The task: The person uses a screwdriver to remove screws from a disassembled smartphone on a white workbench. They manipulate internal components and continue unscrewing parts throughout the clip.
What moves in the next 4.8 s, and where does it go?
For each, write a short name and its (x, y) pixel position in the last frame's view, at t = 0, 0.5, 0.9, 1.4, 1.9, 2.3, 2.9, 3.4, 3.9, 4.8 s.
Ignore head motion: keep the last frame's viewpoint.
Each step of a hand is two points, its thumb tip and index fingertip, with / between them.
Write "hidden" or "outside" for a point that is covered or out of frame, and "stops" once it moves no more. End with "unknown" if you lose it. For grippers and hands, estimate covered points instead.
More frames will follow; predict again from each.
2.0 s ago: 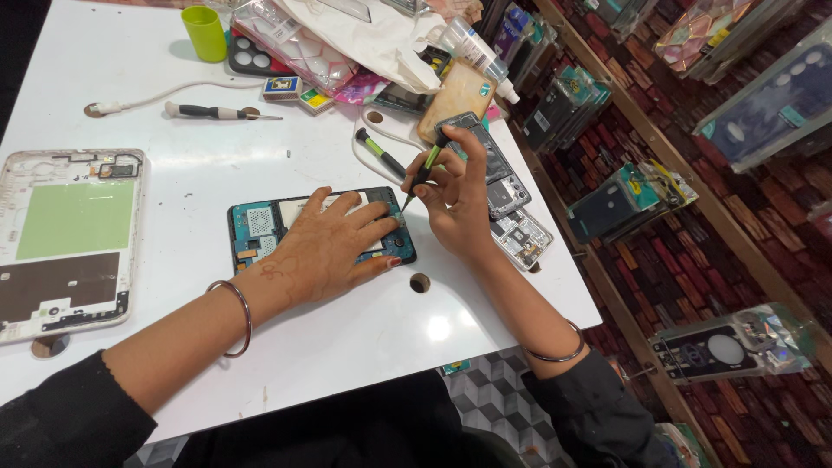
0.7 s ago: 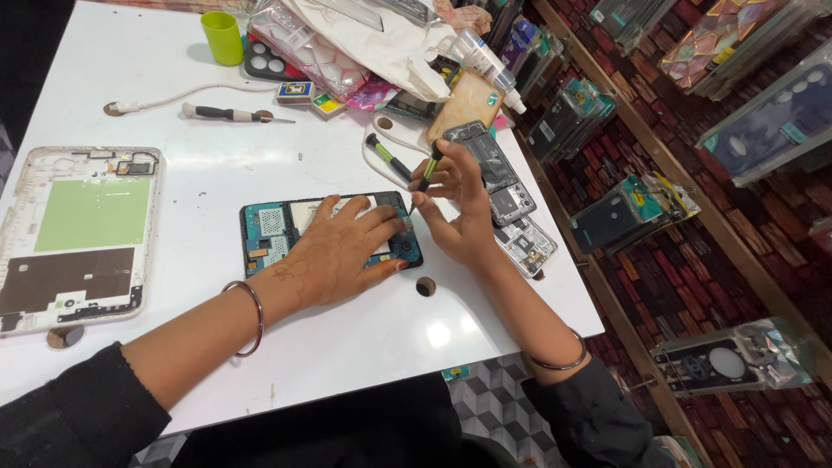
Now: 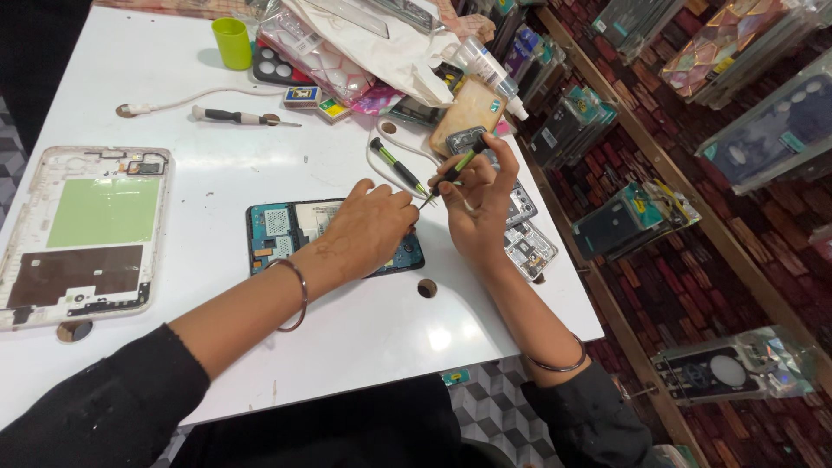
green and black screwdriver: (456, 168) (470, 165) (475, 165) (480, 166) (477, 164) (443, 176) (425, 178) (418, 179) (419, 176) (370, 172)
left hand: (403, 229)/(405, 230) (401, 219)/(407, 215) (410, 222)/(413, 215) (411, 219)/(417, 212) (400, 229)/(414, 208) (285, 187)/(282, 185) (179, 180)/(189, 176) (251, 199)/(225, 179) (285, 250)/(277, 207) (260, 223)/(258, 212)
right hand: (442, 185)/(484, 138) (459, 180)/(506, 135) (467, 180)/(515, 136) (469, 176)/(521, 136) (469, 178)/(517, 135) (430, 190)/(468, 145) (410, 195)/(442, 153) (404, 200)/(443, 142) (403, 203)/(446, 135) (353, 191)/(405, 137)

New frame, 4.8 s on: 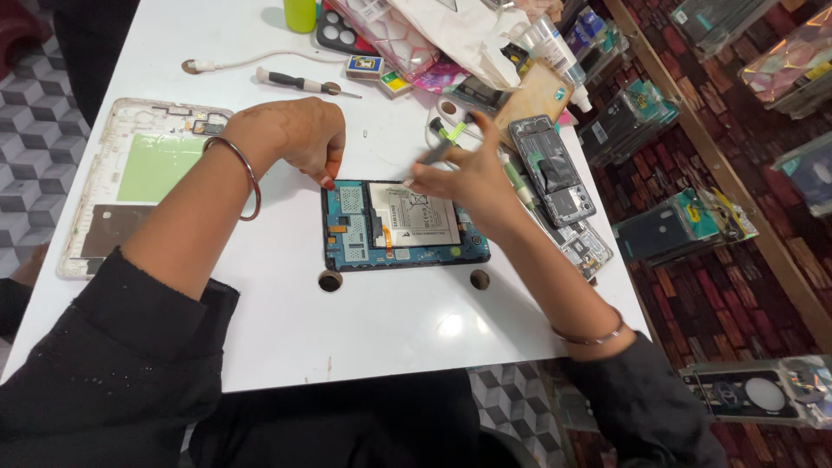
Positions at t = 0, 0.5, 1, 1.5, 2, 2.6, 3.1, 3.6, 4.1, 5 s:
green and black screwdriver: (439, 149) (357, 135) (354, 135) (359, 131) (375, 123) (379, 117) (350, 147) (337, 173) (340, 166) (338, 182)
left hand: (325, 191)/(323, 179) (305, 181)/(318, 175) (304, 178)/(319, 173) (311, 177)/(325, 176) (323, 207)/(326, 186) (269, 161)/(266, 152) (275, 162)/(241, 138) (313, 216)/(300, 196) (313, 213)/(294, 191) (322, 237)/(336, 214)
right hand: (423, 167)/(478, 116) (339, 178)/(385, 77) (339, 175)/(383, 77) (342, 175)/(387, 78) (349, 159)/(412, 69) (349, 155)/(415, 66) (335, 188)/(372, 81) (329, 215)/(351, 105) (331, 207)/(354, 101) (330, 208)/(345, 131)

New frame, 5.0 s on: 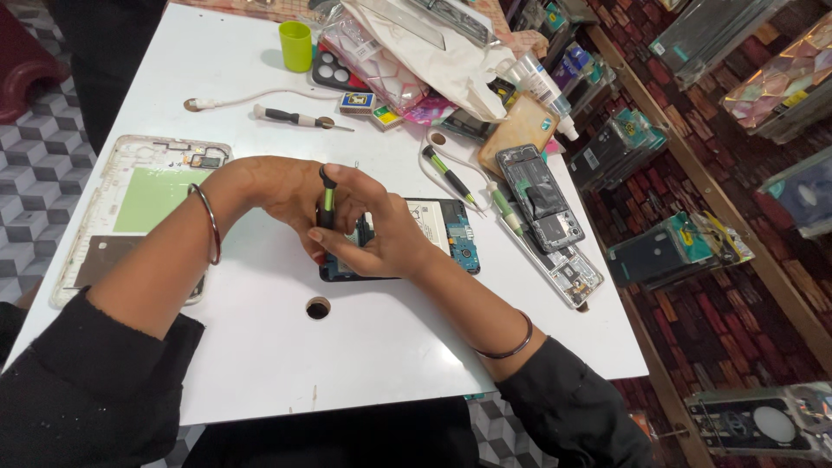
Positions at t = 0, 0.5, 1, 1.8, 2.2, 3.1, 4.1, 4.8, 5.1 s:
green and black screwdriver: (328, 212) (331, 212) (354, 187) (383, 172) (393, 168) (397, 166) (401, 165) (402, 164) (383, 169)
left hand: (315, 264)/(329, 242) (314, 261)/(324, 239) (317, 255)/(322, 247) (326, 262)/(330, 249) (323, 261)/(334, 254) (325, 263)/(341, 246) (316, 266)/(324, 255) (321, 241)/(322, 243) (258, 145)/(264, 145)
right hand: (321, 236)/(334, 164) (322, 234)/(340, 164) (341, 210)/(373, 135) (368, 185)/(411, 116) (377, 178)/(424, 112) (382, 174)/(430, 109) (385, 174)/(432, 108) (386, 172)/(433, 107) (369, 180)/(409, 112)

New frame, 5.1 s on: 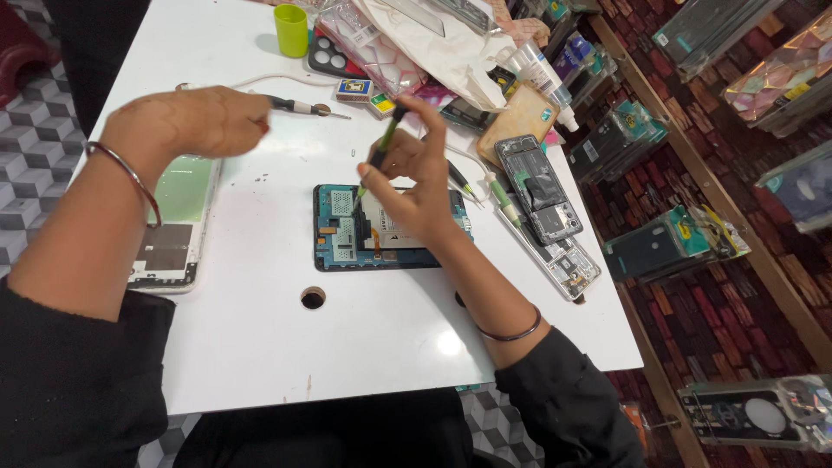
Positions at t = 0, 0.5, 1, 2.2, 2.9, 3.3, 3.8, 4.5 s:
green and black screwdriver: (378, 156) (371, 154) (373, 153) (444, 128) (428, 183) (418, 175) (412, 155) (404, 160)
opened phone with blue circuit board and white battery: (393, 227) (393, 227) (393, 227) (393, 227) (389, 229) (375, 225) (359, 218) (359, 218)
left hand: (250, 131)/(256, 131) (268, 165)/(250, 157) (257, 173)/(255, 165) (244, 161)/(247, 157) (246, 160)/(248, 157) (287, 143)/(293, 142) (363, 159)/(365, 155) (363, 161)/(368, 158)
right hand: (364, 166)/(405, 97) (359, 163)/(390, 93) (361, 163)/(396, 91) (439, 127)/(469, 78) (411, 239)/(413, 165) (382, 226)/(398, 155) (369, 160)/(380, 136) (376, 157)/(379, 145)

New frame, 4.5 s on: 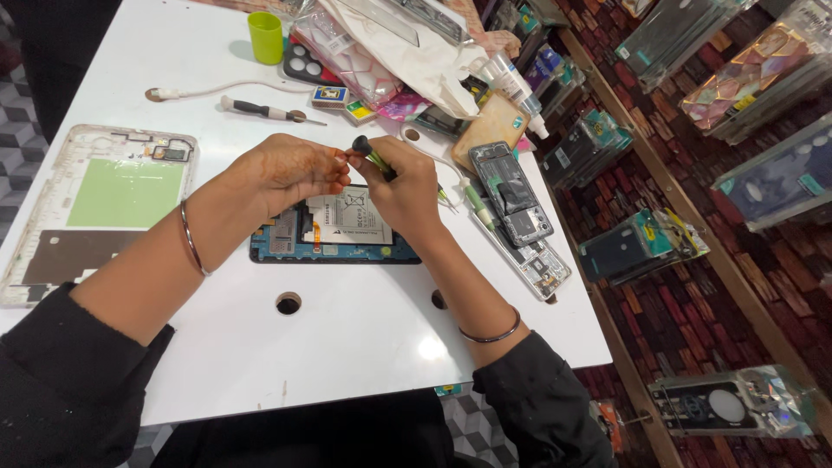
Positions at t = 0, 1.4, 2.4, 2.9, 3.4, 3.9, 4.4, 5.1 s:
green and black screwdriver: (381, 164) (474, 123) (432, 203) (443, 198) stops
left hand: (342, 165)/(347, 163) (409, 242)/(416, 198) (391, 262)/(404, 223) stops
right hand: (353, 161)/(356, 150) (450, 121)/(446, 122) (419, 204)/(425, 200) (425, 197)/(426, 192) (418, 196)/(422, 197) (421, 196)/(426, 191) (415, 206)/(417, 197) (412, 208)/(421, 200)

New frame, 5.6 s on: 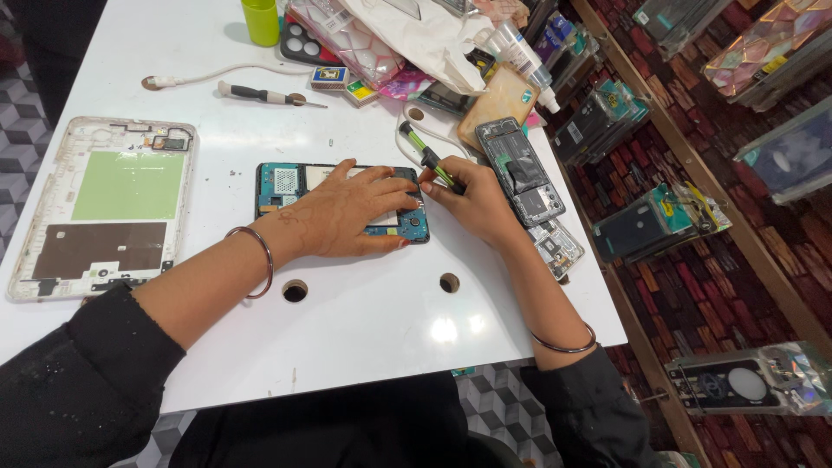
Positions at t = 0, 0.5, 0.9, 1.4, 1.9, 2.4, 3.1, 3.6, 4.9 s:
right hand: (422, 188)/(425, 183) (422, 195)/(424, 189) (420, 195)/(423, 191) (417, 196)/(425, 194) (419, 195)/(426, 194) (421, 198)/(422, 192) (423, 202)/(422, 196) stops

